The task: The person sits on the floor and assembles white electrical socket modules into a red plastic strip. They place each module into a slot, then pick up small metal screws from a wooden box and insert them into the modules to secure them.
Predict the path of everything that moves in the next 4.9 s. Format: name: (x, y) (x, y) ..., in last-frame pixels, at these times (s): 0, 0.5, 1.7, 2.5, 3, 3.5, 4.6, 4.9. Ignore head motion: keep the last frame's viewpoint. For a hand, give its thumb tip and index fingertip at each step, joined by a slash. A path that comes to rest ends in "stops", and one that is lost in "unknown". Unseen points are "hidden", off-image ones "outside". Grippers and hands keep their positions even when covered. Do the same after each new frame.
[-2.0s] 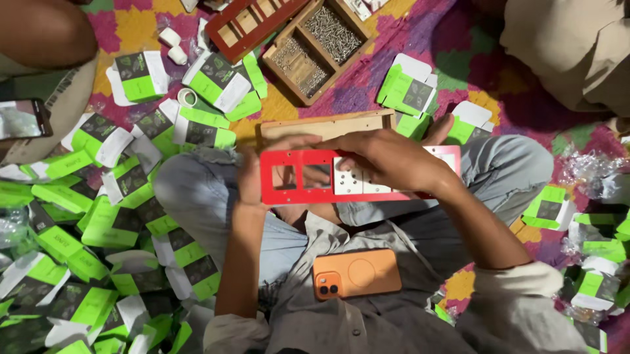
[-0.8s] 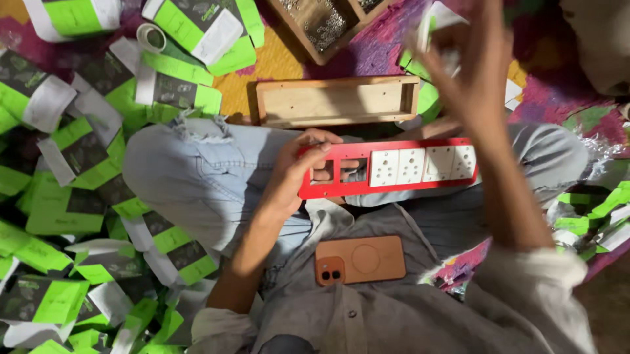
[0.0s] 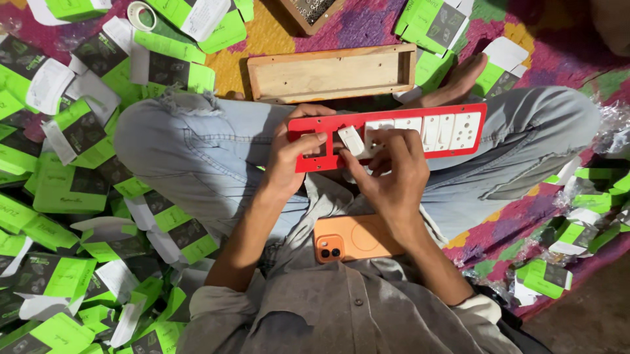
red plastic socket strip: (388, 137) (387, 138) (393, 138) (393, 144) (393, 143) (396, 142) (390, 123) (377, 107)
small white switch module: (351, 141) (350, 157) (359, 142) (362, 147) (366, 148) (365, 146) (357, 131) (355, 118)
small metal screw: hidden hidden hidden hidden (400, 106) (364, 137) hidden hidden
left hand: (322, 137)/(327, 117) (321, 139)/(328, 119) (336, 137)/(335, 119) (344, 144)/(341, 125) (360, 154)/(332, 120) (360, 151)/(333, 120) (372, 164)/(349, 116) (363, 155)/(347, 105)
right hand: (345, 153)/(371, 136) (360, 168)/(354, 148) outside unknown

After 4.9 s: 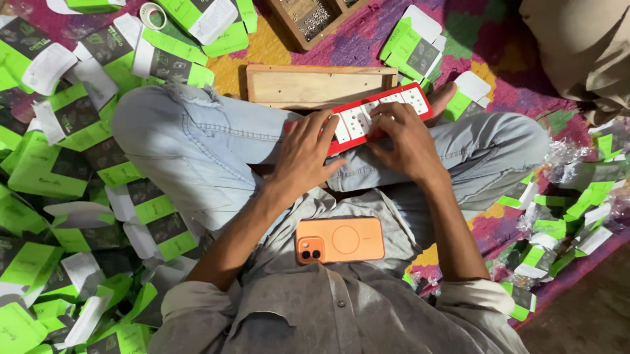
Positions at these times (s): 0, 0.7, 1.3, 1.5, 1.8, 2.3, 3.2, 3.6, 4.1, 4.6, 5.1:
red plastic socket strip: (360, 120) (377, 115) outside outside outside outside (324, 25) stops
small white switch module: (340, 129) (340, 128) (232, 45) (235, 58) (259, 64) (286, 71) (318, 90) stops
left hand: (345, 164)/(334, 116) (348, 156)/(336, 115) (192, 61)/(242, 27) (191, 68)/(246, 35) (213, 74)/(270, 44) (253, 75)/(295, 66) (287, 84)/(327, 86) stops
right hand: (371, 147)/(373, 131) (383, 143)/(372, 93) (323, 17)/(313, 4) (294, 13)/(281, 2) (299, 17)/(287, 12) (335, 49)/(340, 48) (339, 93)/(339, 82) (340, 96)/(342, 85) (339, 95)/(343, 84) stops

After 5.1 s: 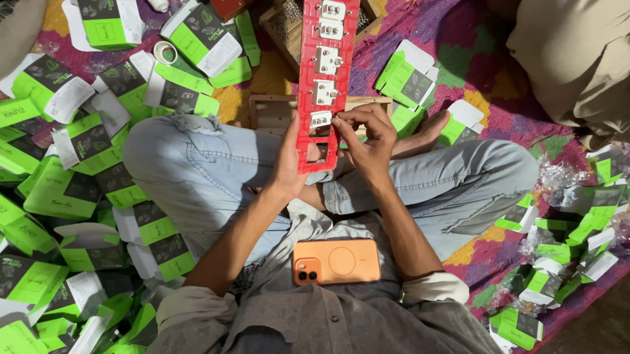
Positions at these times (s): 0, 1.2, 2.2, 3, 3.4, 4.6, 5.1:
red plastic socket strip: (325, 62) (312, 57) (310, 57) (310, 57) (309, 56) (289, 58) (290, 57)
small white switch module: (320, 119) (312, 116) (310, 115) (310, 115) (310, 114) (306, 123) (305, 122)
left hand: (292, 115)/(328, 117) (280, 111)/(319, 108) (278, 110)/(318, 107) (277, 110)/(318, 108) (279, 112)/(316, 111) (316, 124)/(296, 99) (314, 118)/(298, 96)
right hand: (337, 122)/(342, 114) (326, 137)/(334, 122) (325, 138)/(334, 116) (326, 136)/(334, 113) (326, 135)/(340, 110) (325, 147)/(326, 101) (336, 27)/(334, 13)

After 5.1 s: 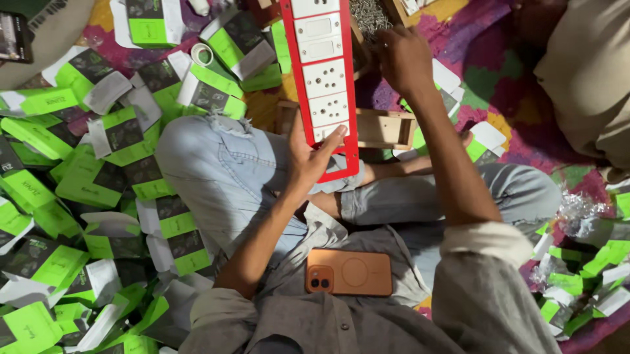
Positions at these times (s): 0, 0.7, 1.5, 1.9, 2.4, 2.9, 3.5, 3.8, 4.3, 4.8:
red plastic socket strip: (323, 67) (322, 68) (327, 62) (330, 66) (331, 67) (335, 67) (329, 65) (326, 64) (332, 57) (341, 76)
small metal screw: hidden hidden (392, 96) (350, 133) (347, 130) (347, 129) hidden hidden hidden hidden
left hand: (340, 128)/(326, 105) (339, 126)/(327, 107) (341, 123)/(330, 104) (341, 125)/(330, 107) (342, 127)/(332, 110) (343, 126)/(331, 112) (338, 127)/(327, 109) (337, 125)/(326, 108) (340, 123)/(330, 108) (340, 126)/(334, 116)
right hand: (369, 41)/(368, 28) (374, 12)/(384, 15) (400, 95)/(395, 90) (362, 135)/(356, 129) (354, 135)/(352, 127) (349, 136)/(351, 127) (349, 133)/(349, 119) (348, 131)/(347, 119) (350, 128)/(346, 116) (345, 124)/(345, 119)

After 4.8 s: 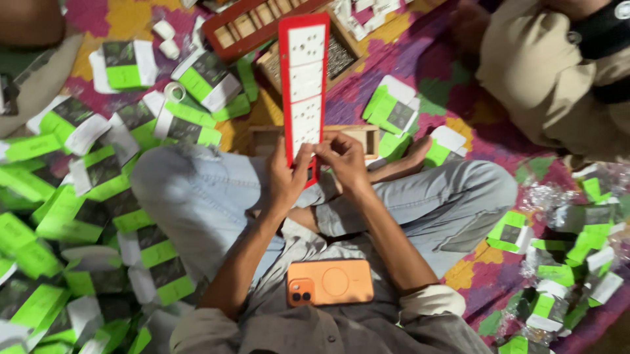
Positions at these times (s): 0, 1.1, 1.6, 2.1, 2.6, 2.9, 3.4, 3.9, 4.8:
red plastic socket strip: (304, 100) (304, 109) (298, 106) (300, 106) (308, 106) (320, 155) (323, 186) (312, 133) (281, 122)
small white switch module: (305, 150) (305, 142) (303, 139) (306, 139) (335, 144) (355, 176) (366, 196) (335, 79) (275, 90)
left hand: (307, 145)/(301, 137) (304, 132)/(301, 123) (294, 125)/(297, 115) (293, 125)/(297, 117) (333, 168)/(288, 120) (327, 192)/(354, 157) (342, 208)/(361, 179) (314, 107)/(333, 84) (247, 94)/(295, 83)
right hand: (314, 143)/(314, 139) (315, 134)/(316, 134) (319, 140)/(316, 131) (320, 140)/(317, 131) (356, 138)/(344, 143) (378, 162)/(368, 166) (389, 172)/(376, 176) (404, 132)/(398, 131) (298, 93)/(295, 85)

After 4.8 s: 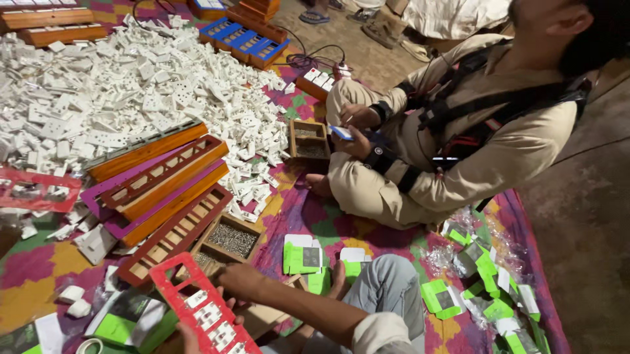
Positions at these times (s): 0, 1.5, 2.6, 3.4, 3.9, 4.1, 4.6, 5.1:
red plastic socket strip: (212, 325) (229, 328) (262, 329) (263, 335) (268, 336) (267, 337) (268, 337) (260, 335)
small white switch module: (196, 299) (212, 296) (252, 295) (252, 297) (257, 298) (258, 298) (259, 297) (247, 295)
left hand: (170, 316)/(212, 283) (192, 315)/(215, 290) (239, 307)/(264, 303) (239, 312)/(265, 309) (244, 312)/(272, 310) (244, 312)/(272, 310) (244, 311)/(274, 312) (232, 313)/(261, 305)
right hand: (219, 290)/(213, 284) (238, 275)/(239, 273) (267, 291)/(264, 289) (267, 298)/(264, 293) (269, 296)/(269, 292) (268, 296)/(271, 292) (266, 298)/(271, 293) (264, 302)/(261, 292)

